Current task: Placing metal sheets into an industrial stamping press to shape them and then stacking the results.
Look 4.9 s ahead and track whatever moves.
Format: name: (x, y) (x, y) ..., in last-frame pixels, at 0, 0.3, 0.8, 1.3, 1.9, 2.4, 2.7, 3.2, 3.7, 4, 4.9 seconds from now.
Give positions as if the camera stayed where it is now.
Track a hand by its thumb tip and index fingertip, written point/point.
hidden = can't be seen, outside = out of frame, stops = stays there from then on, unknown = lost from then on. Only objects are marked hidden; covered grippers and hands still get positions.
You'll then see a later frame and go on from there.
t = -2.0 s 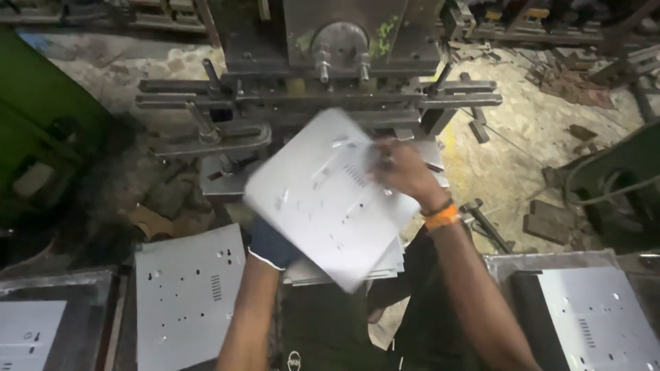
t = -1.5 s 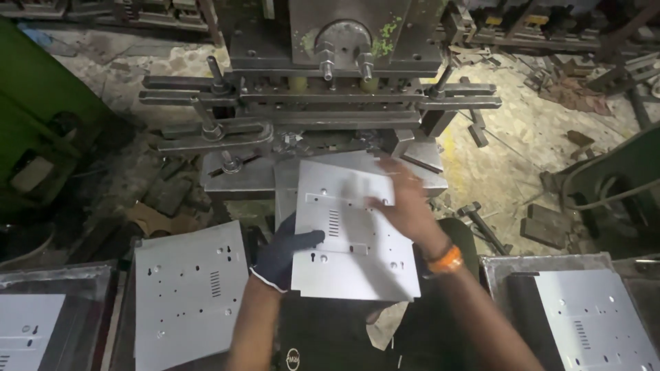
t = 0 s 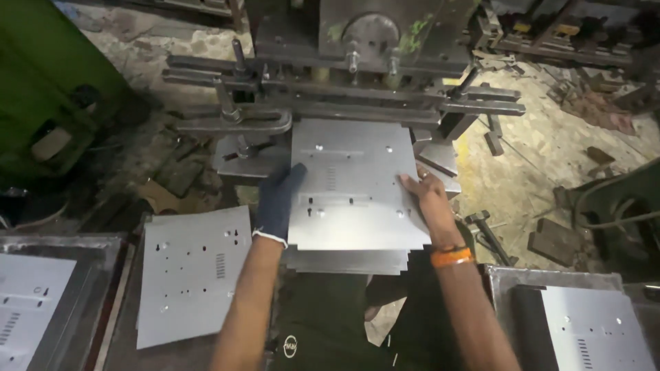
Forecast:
perforated metal sheet: (356, 183) (349, 228) stops
perforated metal sheet: (195, 273) (195, 273) (192, 284) (173, 281) (339, 221) (378, 217) (366, 195) (367, 150) (359, 149) (358, 156) (378, 217)
left hand: (300, 168)/(303, 165) (239, 190)/(228, 179) (147, 296)/(127, 314) (141, 300)/(137, 311) (273, 232)/(268, 208) (310, 213)/(306, 209) (284, 193)/(298, 192) (316, 150)/(320, 152) (305, 152)/(306, 151) (303, 153)/(305, 150) (335, 226)/(342, 206)
right hand: (401, 175)/(401, 167) (396, 184)/(404, 165) (224, 309)/(226, 298) (204, 319)/(204, 297) (394, 229)/(391, 230) (432, 229)/(426, 222) (425, 206)/(421, 194) (415, 156)/(409, 155) (405, 157)/(401, 159) (403, 160)/(402, 168) (372, 196)/(387, 165)

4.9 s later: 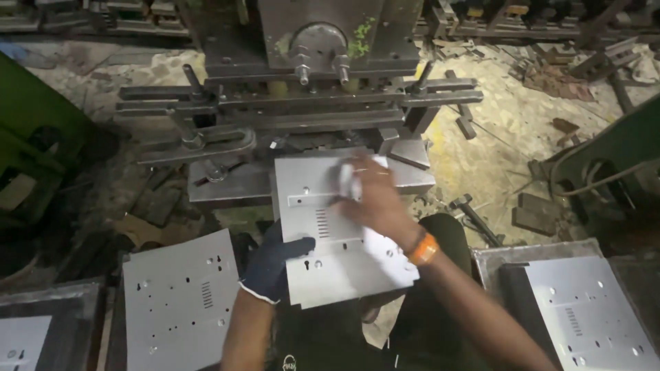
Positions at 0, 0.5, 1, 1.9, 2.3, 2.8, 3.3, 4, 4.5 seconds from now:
perforated metal sheet: (342, 227) (323, 170) (312, 171) (315, 236) stops
perforated metal sheet: (179, 300) (179, 300) (179, 300) (160, 324) (150, 329) (288, 248) (321, 162) (322, 165) (340, 218)
left hand: (306, 240)/(312, 220) (282, 167)/(284, 160) (266, 161)/(269, 154) (140, 287)/(115, 294) (117, 340)/(121, 356) (241, 266)/(234, 238) (277, 167)/(279, 157) (274, 170)/(282, 160) (305, 238)/(314, 215)
right hand: (341, 205)/(350, 174) (375, 166)/(373, 166) (366, 162)/(367, 160) (237, 301)/(232, 280) (184, 352)/(201, 318) (341, 246)/(344, 218) (369, 152)/(380, 163) (357, 156)/(379, 150) (347, 212)/(360, 163)

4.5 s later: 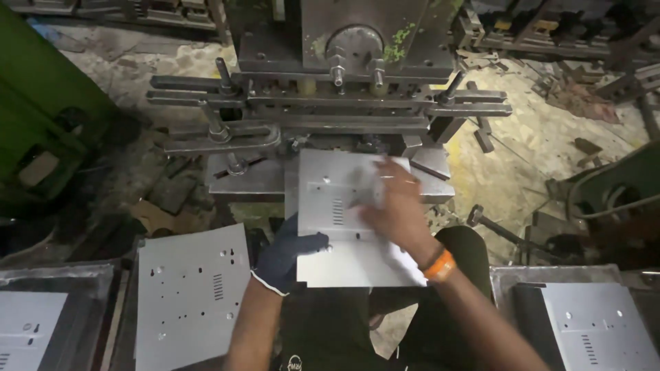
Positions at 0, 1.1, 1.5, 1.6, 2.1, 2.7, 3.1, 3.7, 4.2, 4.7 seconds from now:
perforated metal sheet: (358, 218) (327, 187) (327, 235) stops
perforated metal sheet: (191, 294) (191, 294) (187, 302) (186, 302) (193, 288) (338, 170) (336, 166) (332, 209) (344, 191) (341, 165)
left hand: (318, 235)/(328, 212) (275, 189)/(273, 183) (143, 301)/(122, 322) (140, 307)/(125, 325) (157, 301)/(153, 299) (292, 157)/(295, 151) (288, 153)/(291, 147) (287, 199)/(304, 190) (304, 231)/(309, 209) (295, 192)/(296, 172)
right hand: (362, 212)/(379, 165) (382, 169)/(395, 164) (221, 313)/(225, 293) (214, 322)/(222, 302) (250, 307)/(251, 282) (384, 163)/(389, 162) (381, 159)/(391, 161) (360, 188)/(365, 158) (390, 190)/(402, 175) (394, 163)/(398, 167)

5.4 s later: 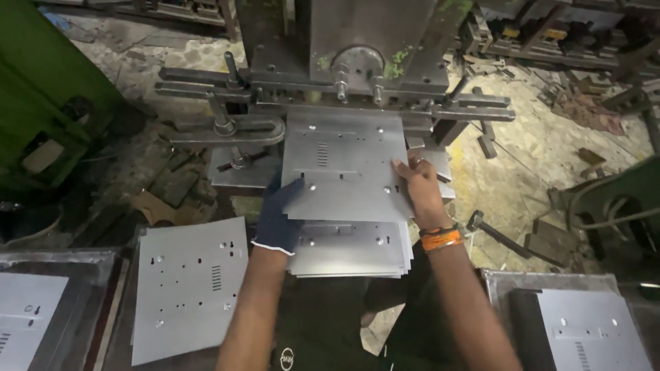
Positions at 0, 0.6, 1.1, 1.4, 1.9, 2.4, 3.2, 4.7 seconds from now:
perforated metal sheet: (346, 164) (331, 236) stops
perforated metal sheet: (190, 286) (183, 300) (182, 297) (176, 290) (227, 268) (356, 169) (350, 176) (333, 169)
left hand: (299, 186)/(299, 167) (157, 281)/(137, 276) (145, 326)/(137, 306) (138, 309)/(136, 320) (186, 300)/(191, 283) (309, 165)/(311, 160) (288, 167)/(297, 163) (297, 158)/(302, 155)
right hand: (397, 163)/(401, 168) (243, 297)/(238, 276) (200, 335)/(223, 302) (188, 342)/(228, 295) (302, 295)/(304, 267) (404, 170)/(400, 170) (382, 176)/(402, 167) (395, 171)/(396, 174)

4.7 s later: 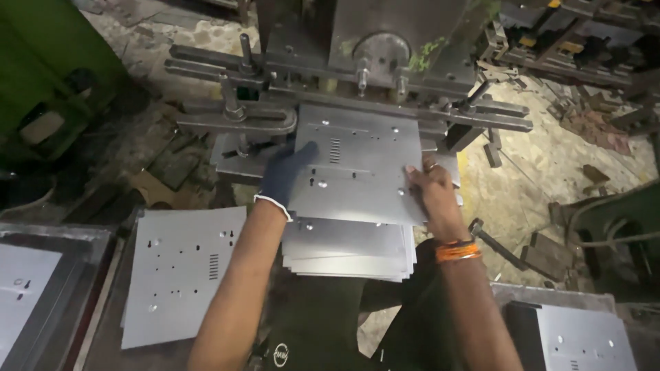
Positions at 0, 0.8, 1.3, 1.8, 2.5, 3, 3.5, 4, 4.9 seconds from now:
perforated metal sheet: (358, 163) (366, 225) (366, 225) (366, 225) (366, 225) (366, 225) (366, 225) (366, 225) hidden
perforated metal sheet: (186, 274) (185, 269) (295, 236) (356, 159) (360, 165) (368, 223) (360, 157) (352, 166) (348, 241)
left hand: (312, 149)/(317, 146) (146, 279)/(132, 283) (241, 250)/(238, 223) (313, 145)/(315, 140) (314, 148)/(325, 146) (322, 229)/(337, 204) (315, 145)/(317, 142) (303, 149)/(306, 140) (150, 278)/(135, 277)
right hand: (410, 171)/(411, 174) (202, 305)/(213, 285) (356, 245)/(362, 228) (409, 165)/(411, 170) (395, 164)/(415, 158) (362, 213)/(386, 166) (409, 161)/(414, 172) (400, 170)/(404, 171) (204, 299)/(215, 276)

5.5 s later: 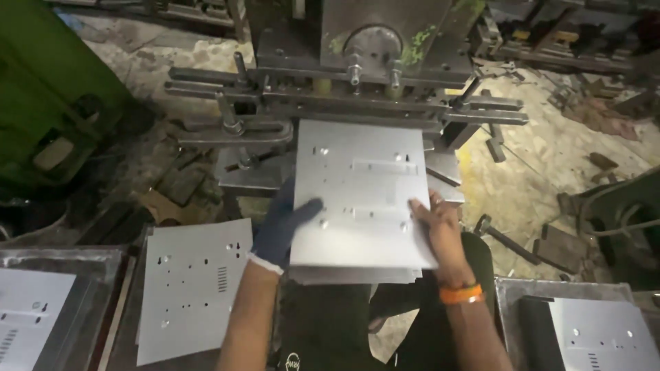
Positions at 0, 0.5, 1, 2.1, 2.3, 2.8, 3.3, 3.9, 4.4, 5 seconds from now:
perforated metal sheet: (361, 195) (360, 158) (365, 159) (361, 159) (363, 158) (385, 220) stops
perforated metal sheet: (196, 289) (196, 289) (196, 289) (196, 289) (196, 289) (196, 289) (196, 286) (315, 236) (354, 163) (355, 167)
left hand: (319, 203)/(313, 171) (309, 152)/(311, 145) (308, 153)/(315, 149) (312, 155)/(314, 154) (311, 153)/(314, 150) (232, 200)/(222, 193) (152, 285)/(138, 305) (262, 250)/(258, 216) (309, 152)/(308, 145) (306, 150)/(309, 142)
right hand: (411, 202)/(409, 192) (404, 159)/(403, 161) (393, 161)/(416, 151) (408, 162)/(414, 170) (406, 162)/(416, 172) (363, 192)/(369, 173) (214, 319)/(238, 293) (371, 243)/(378, 233) (403, 160)/(407, 172) (394, 160)/(414, 156)

